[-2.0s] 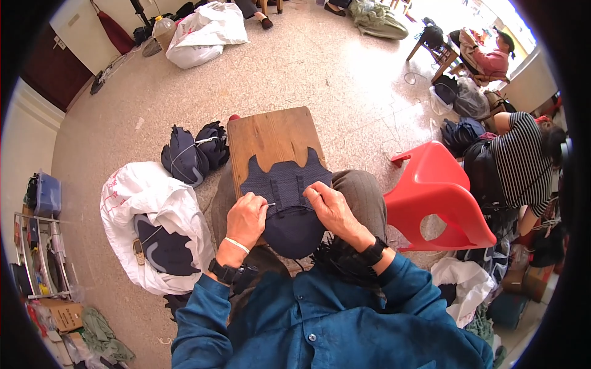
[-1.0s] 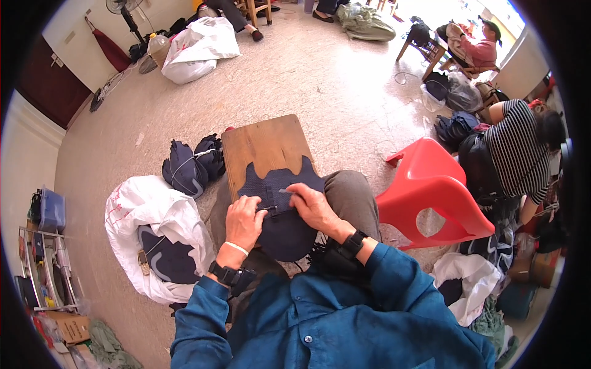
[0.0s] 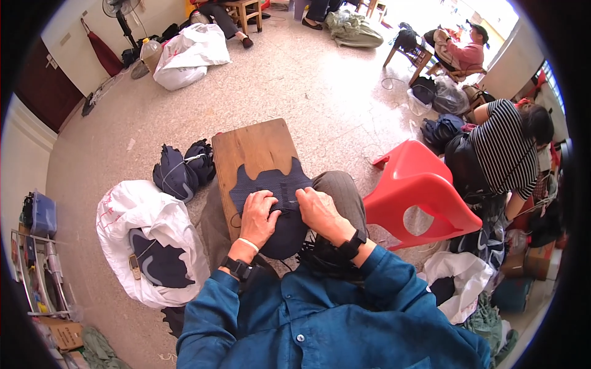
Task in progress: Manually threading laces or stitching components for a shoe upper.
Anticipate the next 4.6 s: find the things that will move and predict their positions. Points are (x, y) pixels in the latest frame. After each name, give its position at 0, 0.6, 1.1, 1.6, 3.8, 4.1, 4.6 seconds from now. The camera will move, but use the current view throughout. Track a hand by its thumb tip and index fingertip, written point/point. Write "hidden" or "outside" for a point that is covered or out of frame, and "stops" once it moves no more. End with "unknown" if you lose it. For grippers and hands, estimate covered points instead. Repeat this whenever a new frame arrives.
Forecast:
navy shoe upper: (281, 210) (277, 212) (276, 211) (277, 210) (266, 210) stops
black shoelace: (284, 208) (281, 209) (278, 204) (280, 205) (267, 211) (259, 211) (259, 209)
left hand: (279, 212)/(276, 202) (278, 214)/(274, 203) (276, 212)/(272, 200) (273, 206)/(271, 200) (258, 214)/(254, 210) (248, 211)/(245, 210) (252, 212)/(248, 215)
right hand: (303, 202)/(302, 199) (292, 201)/(294, 201) (284, 203)/(285, 201) (289, 203)/(289, 200) (282, 215)/(277, 212) (274, 209)/(271, 205) (271, 202)/(269, 199)

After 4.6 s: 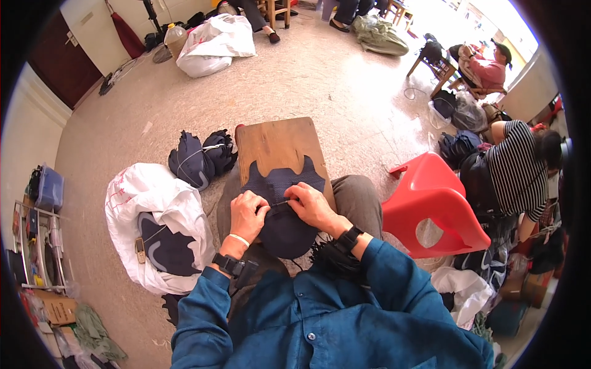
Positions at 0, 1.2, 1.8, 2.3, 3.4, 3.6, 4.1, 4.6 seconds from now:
black shoelace: (278, 206) (275, 205) (289, 205) (290, 206) (294, 201) (296, 199) (295, 201) (292, 203)
left hand: (270, 207)/(265, 210) (268, 206)/(266, 202) (267, 205)/(264, 203) (272, 209)/(265, 207) (292, 204)/(290, 196) (290, 202)/(289, 195) (286, 198)/(288, 194) (275, 196)/(274, 195)
right hand: (291, 200)/(289, 196) (282, 203)/(285, 201) (349, 191)/(351, 193) (326, 184)/(328, 186) (303, 199)/(302, 196) (308, 198)/(306, 194) (309, 193)/(304, 188) (311, 193)/(303, 189)

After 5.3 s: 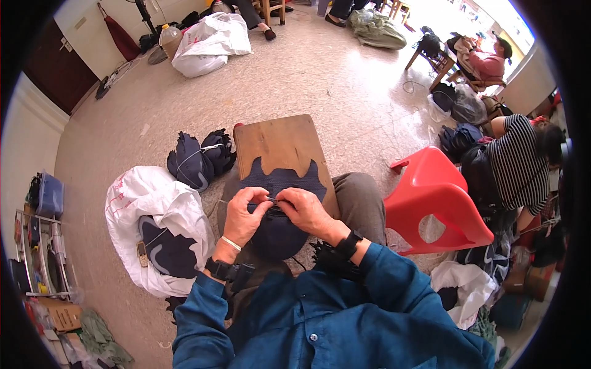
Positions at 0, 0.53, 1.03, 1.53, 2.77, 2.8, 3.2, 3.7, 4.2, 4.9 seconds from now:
left hand: (268, 201)/(265, 196) (226, 197)/(224, 202) (233, 184)/(232, 183) (239, 170)/(238, 167) (259, 200)/(260, 199) (260, 200)/(261, 199) (261, 200)/(260, 197) (273, 197)/(269, 196) (267, 197)/(269, 194) (273, 199)/(271, 194)
right hand: (281, 204)/(279, 200) (291, 191)/(289, 195) (293, 190)/(291, 194) (295, 187)/(292, 189) (281, 201)/(277, 195) (281, 201)/(277, 194) (287, 194)/(287, 190) (286, 196)/(287, 192) (287, 200)/(285, 191) (289, 194)/(285, 190)

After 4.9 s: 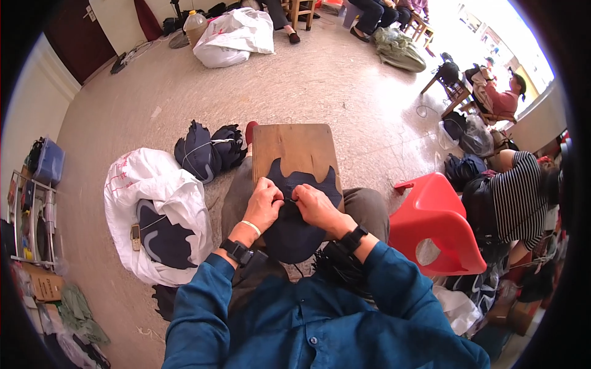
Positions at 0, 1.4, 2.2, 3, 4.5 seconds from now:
black shoelace: (288, 203) (298, 205) (300, 205) (307, 203) (308, 202)
left hand: (281, 202)/(280, 198) (282, 201)/(280, 193) (290, 210)/(286, 202) (299, 195)/(298, 195) (303, 200)/(306, 193)
right hand: (298, 200)/(295, 196) (332, 207)/(337, 204) (321, 205)/(325, 202) (319, 196)/(319, 194) (323, 199)/(324, 198)

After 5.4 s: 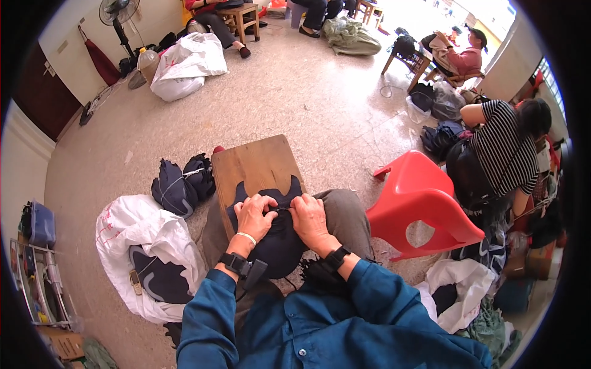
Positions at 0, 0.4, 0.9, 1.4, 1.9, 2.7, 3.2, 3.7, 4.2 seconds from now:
navy shoe upper: (277, 230) (278, 230) (271, 229) (269, 231) (270, 231) (273, 230) (270, 231) stops
black shoelace: (281, 213) (282, 213) (268, 218) (266, 221) (267, 221) (275, 219) (272, 217) (261, 224) (264, 225)
left hand: (275, 215)/(274, 210) (275, 211)/(274, 210) (244, 210)/(245, 207) (244, 213)/(244, 212) (241, 213)/(246, 213) (267, 214)/(265, 214) (259, 211)/(258, 211) (253, 221)/(252, 219) (254, 220)/(251, 215)
right hand: (291, 208)/(293, 206) (290, 212)/(288, 204) (286, 210)/(286, 205) (285, 209)/(284, 206) (287, 211)/(285, 209) (287, 212)/(286, 207) (290, 212)/(289, 205) (268, 227)/(267, 224) (278, 226)/(280, 225)

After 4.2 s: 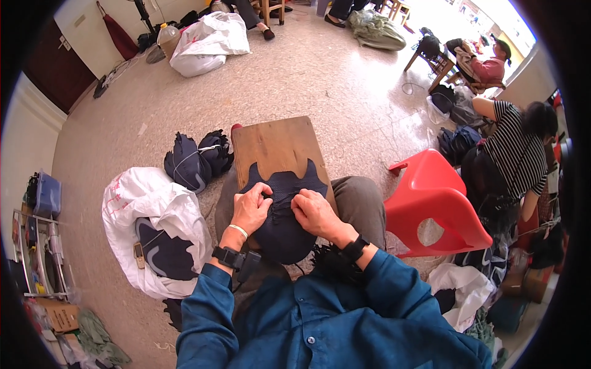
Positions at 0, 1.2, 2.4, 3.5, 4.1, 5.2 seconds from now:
left hand: (270, 200)/(268, 194) (284, 216)/(282, 214) (271, 220)/(268, 220) (277, 225)/(272, 220) (278, 223)/(273, 216) (276, 211)/(273, 210)
right hand: (295, 207)/(297, 207) (308, 200)/(302, 197) (300, 213)/(299, 207) (292, 224)/(291, 219) (300, 222)/(298, 220) (307, 210)/(305, 203)

